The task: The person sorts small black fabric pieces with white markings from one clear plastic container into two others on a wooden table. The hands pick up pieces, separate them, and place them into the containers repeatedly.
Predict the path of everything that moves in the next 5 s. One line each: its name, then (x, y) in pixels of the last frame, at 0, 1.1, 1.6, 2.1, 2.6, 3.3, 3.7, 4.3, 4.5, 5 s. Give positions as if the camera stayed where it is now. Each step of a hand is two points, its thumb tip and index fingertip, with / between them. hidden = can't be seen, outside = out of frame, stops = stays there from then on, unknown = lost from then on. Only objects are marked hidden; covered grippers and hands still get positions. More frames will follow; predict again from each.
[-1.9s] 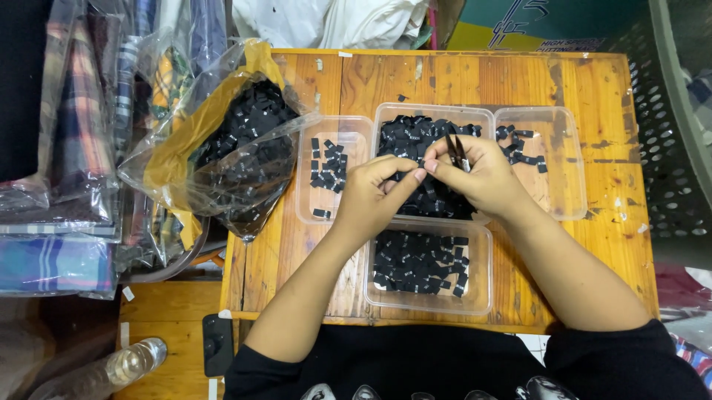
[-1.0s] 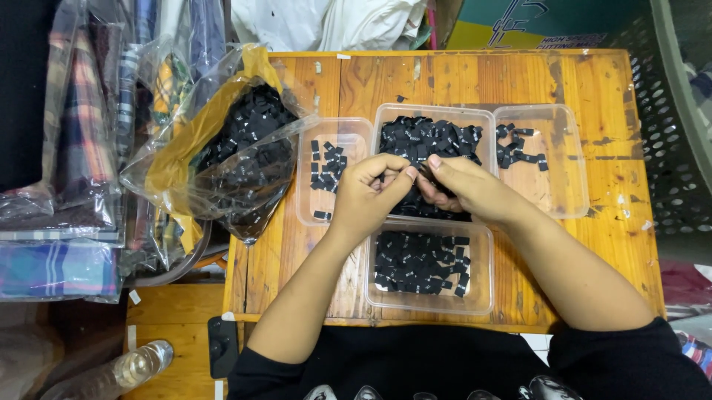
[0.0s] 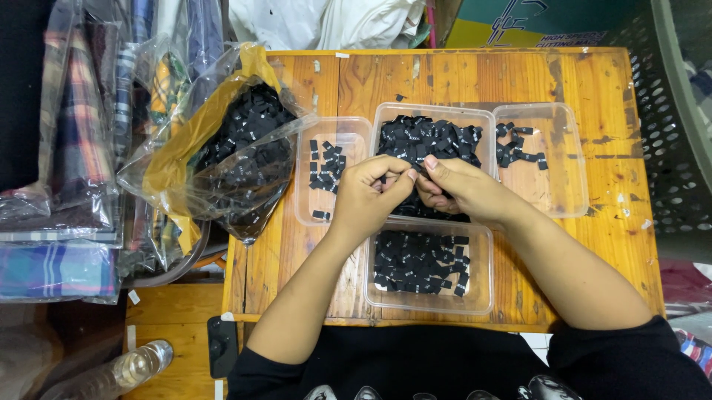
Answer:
black thread snips: (433, 180) (433, 181) (433, 181) (442, 168) (465, 149) (459, 148) (455, 154) (457, 158) (457, 156) (448, 165)
left hand: (414, 175)/(415, 178) (413, 175)/(415, 177) (415, 177)/(417, 181) (415, 171)/(419, 174) (416, 178)/(420, 176) (416, 170)/(419, 158) (415, 162)/(415, 155) (420, 178)/(418, 177) (417, 179)/(417, 177) (411, 168)/(413, 164)
right hand: (424, 154)/(435, 195) (424, 154)/(439, 193) (424, 154)/(439, 192) (440, 141)/(431, 185) (430, 159)/(427, 153) (425, 157)/(425, 151) (423, 163)/(421, 158) (422, 165)/(419, 161) (423, 161)/(420, 159) (454, 131)/(421, 169)

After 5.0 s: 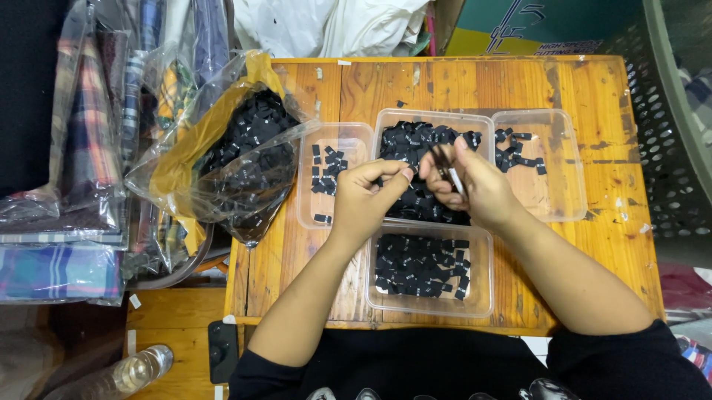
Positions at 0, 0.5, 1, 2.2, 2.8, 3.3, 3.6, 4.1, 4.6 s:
black thread snips: (447, 169) (428, 183) (427, 183) (447, 168) (448, 166) (450, 165) (450, 164) (453, 171) (456, 165)
small black fabric label: (412, 170) (414, 170) (414, 170) (411, 168) (410, 162) (412, 161) (412, 160) (421, 173) (429, 171)
left hand: (411, 172)/(413, 168) (413, 173)/(413, 167) (413, 173)/(414, 167) (410, 174)/(409, 164) (403, 164)/(403, 157) (406, 165)/(404, 156) (406, 163)/(406, 156) (413, 168)/(415, 168) (405, 160)/(410, 165)
right hand: (452, 136)/(421, 173) (426, 159)/(423, 197) (423, 159)/(427, 195) (424, 163)/(418, 159) (418, 167)/(415, 147) (420, 165)/(416, 151) (430, 155)/(423, 147) (426, 171)/(426, 171) (429, 165)/(426, 173)

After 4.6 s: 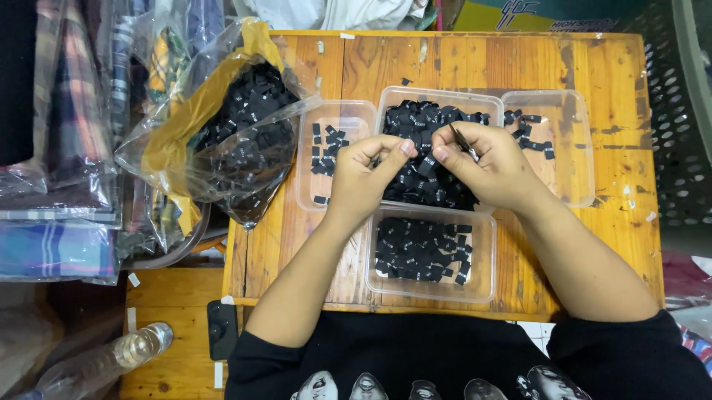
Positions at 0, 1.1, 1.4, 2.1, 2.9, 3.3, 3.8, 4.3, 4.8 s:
black thread snips: (465, 146) (456, 205) (467, 164) (470, 143) (444, 169) (441, 168) (464, 147) (466, 145) (462, 140)
small black fabric label: (436, 151) (435, 231) hidden hidden hidden hidden hidden hidden hidden
small black fabric label: (409, 144) (399, 135) (408, 140) (427, 153) (425, 157) (423, 157) (426, 159) (424, 157) (412, 148)
left hand: (411, 139)/(416, 145) (406, 143)/(405, 125) (407, 145)/(416, 135) (427, 161)/(432, 155) (421, 158)/(427, 156) (421, 159)/(425, 154) (428, 166)/(425, 157) (426, 164)/(426, 154) (413, 152)/(412, 145)
right hand: (436, 145)/(432, 154) (430, 234)/(422, 229) (429, 172)/(424, 171) (433, 152)/(430, 147) (439, 144)/(434, 184) (437, 141)/(438, 183) (424, 151)/(423, 150) (431, 155)/(430, 151) (438, 153)/(433, 152)

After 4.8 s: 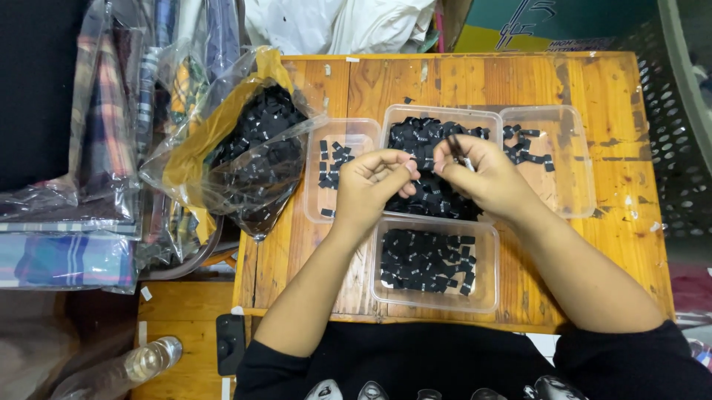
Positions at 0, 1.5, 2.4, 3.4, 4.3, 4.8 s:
black thread snips: (459, 154) (463, 156) (460, 150) (435, 178) stops
small black fabric label: (413, 162) (427, 176) (421, 163) (420, 167) stops
left hand: (413, 165)/(413, 159) (430, 182)/(426, 181) (416, 164)/(417, 161) (418, 173)/(416, 171) stops
right hand: (438, 167)/(433, 165) (428, 170)/(427, 163) (432, 160)/(430, 159) (432, 153)/(435, 197) (430, 154)/(440, 195) (431, 154)/(442, 193)

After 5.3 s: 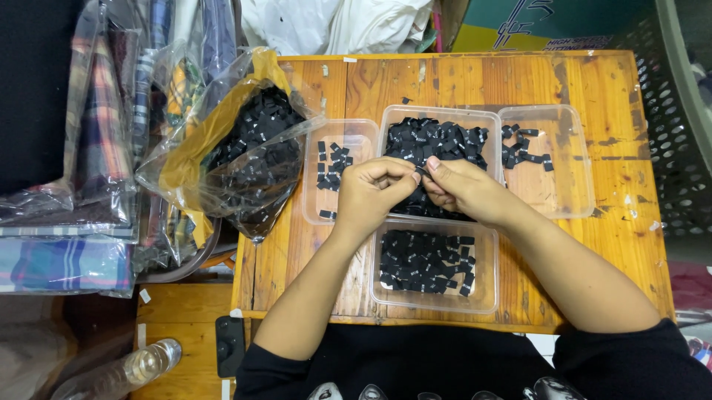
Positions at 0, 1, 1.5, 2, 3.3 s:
black thread snips: (434, 179) (434, 179) (432, 180) (432, 179) (489, 139)
right hand: (428, 155)/(440, 195) (429, 153)/(443, 194) (427, 156)/(443, 196) (428, 155)/(444, 195) (452, 148)/(449, 145)

